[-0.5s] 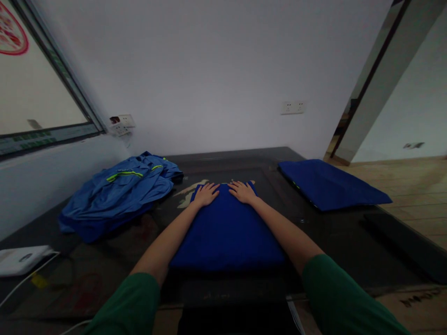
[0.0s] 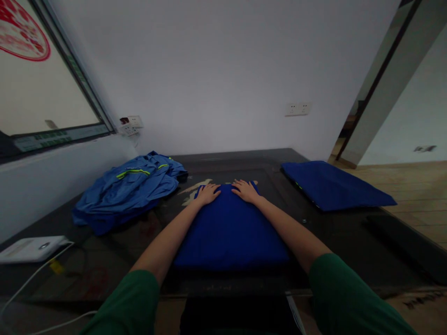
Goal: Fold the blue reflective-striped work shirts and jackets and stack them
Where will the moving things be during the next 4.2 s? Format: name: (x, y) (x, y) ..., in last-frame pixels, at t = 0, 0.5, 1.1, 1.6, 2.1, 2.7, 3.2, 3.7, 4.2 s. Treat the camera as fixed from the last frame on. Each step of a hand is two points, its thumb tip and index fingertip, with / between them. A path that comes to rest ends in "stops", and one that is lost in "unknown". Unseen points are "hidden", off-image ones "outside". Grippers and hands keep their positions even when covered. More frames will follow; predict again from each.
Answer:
folded dark blue work jacket: (230, 229) (230, 234) (229, 238) (230, 238) (230, 230) (229, 228) (228, 229) (228, 232) (227, 236)
left hand: (220, 191)/(220, 186) (216, 183)/(216, 185) (212, 187)/(215, 182) (211, 188)/(213, 188) (196, 191)/(199, 188) (185, 273)/(188, 252) (178, 273)/(178, 265) (180, 273)/(182, 265) (181, 277)/(185, 274)
right hand: (232, 190)/(231, 185) (233, 183)/(233, 181) (232, 187)/(228, 183) (232, 188)/(231, 185) (247, 186)/(244, 185) (286, 253)/(280, 236) (280, 254)/(276, 244) (281, 249)/(276, 243) (279, 247)/(273, 244)

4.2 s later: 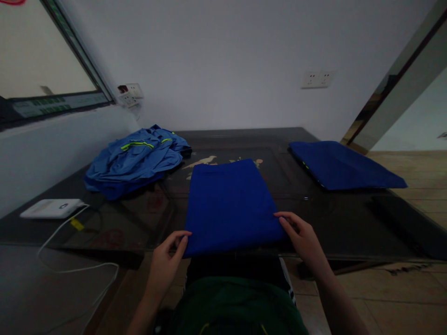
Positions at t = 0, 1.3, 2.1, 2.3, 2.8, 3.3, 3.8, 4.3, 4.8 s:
folded dark blue work jacket: (230, 206) (232, 209) (231, 208) (230, 208) (231, 207) (231, 193) stops
left hand: (188, 237)/(191, 236) (193, 173)/(194, 179) (192, 176)/(191, 173) (193, 172)/(190, 164) (213, 174)/(212, 167) (218, 169)/(220, 161) (231, 205)/(233, 192) (218, 209)/(219, 194) (192, 216)/(191, 204)
right hand: (280, 218)/(274, 216) (254, 169)/(253, 164) (255, 170)/(251, 169) (256, 168)/(253, 167) (240, 173)/(240, 165) (241, 165)/(241, 157) (234, 205)/(231, 192) (250, 203)/(247, 190) (282, 218)/(277, 206)

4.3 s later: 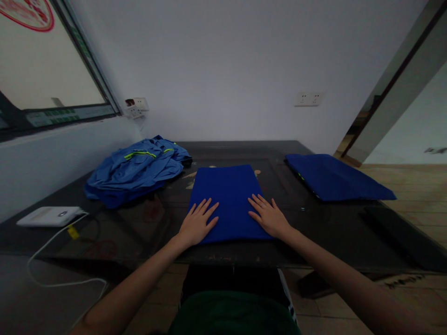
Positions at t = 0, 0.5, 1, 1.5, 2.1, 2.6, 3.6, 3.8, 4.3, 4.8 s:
folded dark blue work jacket: (228, 202) (228, 202) (229, 203) (229, 206) (228, 205) (228, 205) (228, 205) (227, 207) (244, 191) (326, 149)
left hand: (217, 218)/(218, 204) (192, 225)/(191, 213) (185, 232)/(185, 222) (183, 238)/(187, 229) (228, 223)/(229, 208) (216, 232)/(213, 212) (198, 187)/(199, 186) (201, 178)/(201, 181) (218, 166)/(220, 161) (285, 125)/(288, 117)
right hand: (248, 213)/(246, 200) (279, 228)/(275, 216) (276, 230)/(274, 219) (278, 231)/(278, 228) (237, 228)/(239, 210) (250, 231)/(254, 212) (273, 224)/(273, 207) (272, 227)/(270, 211) (292, 205)/(280, 187) (392, 149)/(381, 140)

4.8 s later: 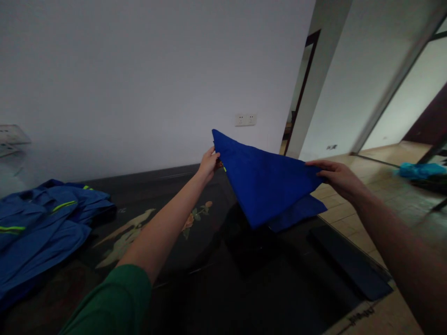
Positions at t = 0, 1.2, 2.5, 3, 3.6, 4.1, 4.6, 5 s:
folded dark blue work jacket: (265, 181) (278, 196) (279, 229) stops
light blue reflective-striped work shirt: (42, 233) (42, 233) outside outside hidden outside hidden outside
left hand: (223, 156)/(224, 145) (232, 189)/(231, 180) outside outside unknown
right hand: (317, 174)/(307, 165) (312, 196)/(310, 192) (204, 286)/(196, 281) (213, 261)/(206, 254) (211, 257)/(204, 257) (185, 255)/(180, 250) (251, 229)/(245, 223) (229, 247)/(221, 238)

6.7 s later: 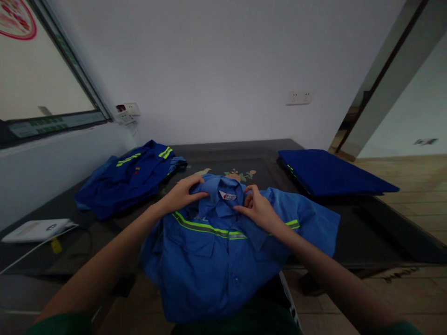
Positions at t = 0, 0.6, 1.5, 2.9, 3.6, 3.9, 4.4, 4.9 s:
left hand: (208, 194)/(204, 189) (196, 206)/(192, 201) (190, 191)/(191, 195) (200, 191)/(200, 193) (222, 203)/(217, 202) (221, 200)/(217, 202) (179, 222)/(185, 211) (178, 184)/(181, 189)
right hand: (236, 206)/(244, 194) (259, 194)/(259, 200) (270, 218)/(266, 209) (256, 203)/(259, 205) (264, 218)/(258, 210) (248, 231)/(238, 215) (254, 213)/(244, 201) (250, 195)/(250, 194)

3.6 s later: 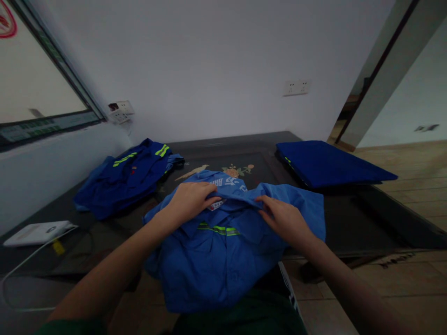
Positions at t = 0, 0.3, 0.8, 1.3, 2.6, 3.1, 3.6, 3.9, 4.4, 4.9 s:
light blue reflective-striped work shirt: (223, 240) (224, 239) (220, 238) (218, 239) hidden hidden (224, 68) (239, 144) (238, 170) (238, 167)
left hand: (218, 198)/(213, 197) (216, 195)/(213, 197) (176, 218)/(182, 207) (173, 181)/(176, 186) unknown
right hand: (261, 211)/(254, 203) (245, 225)/(234, 210) (251, 206)/(241, 195) (246, 189)/(247, 188) unknown

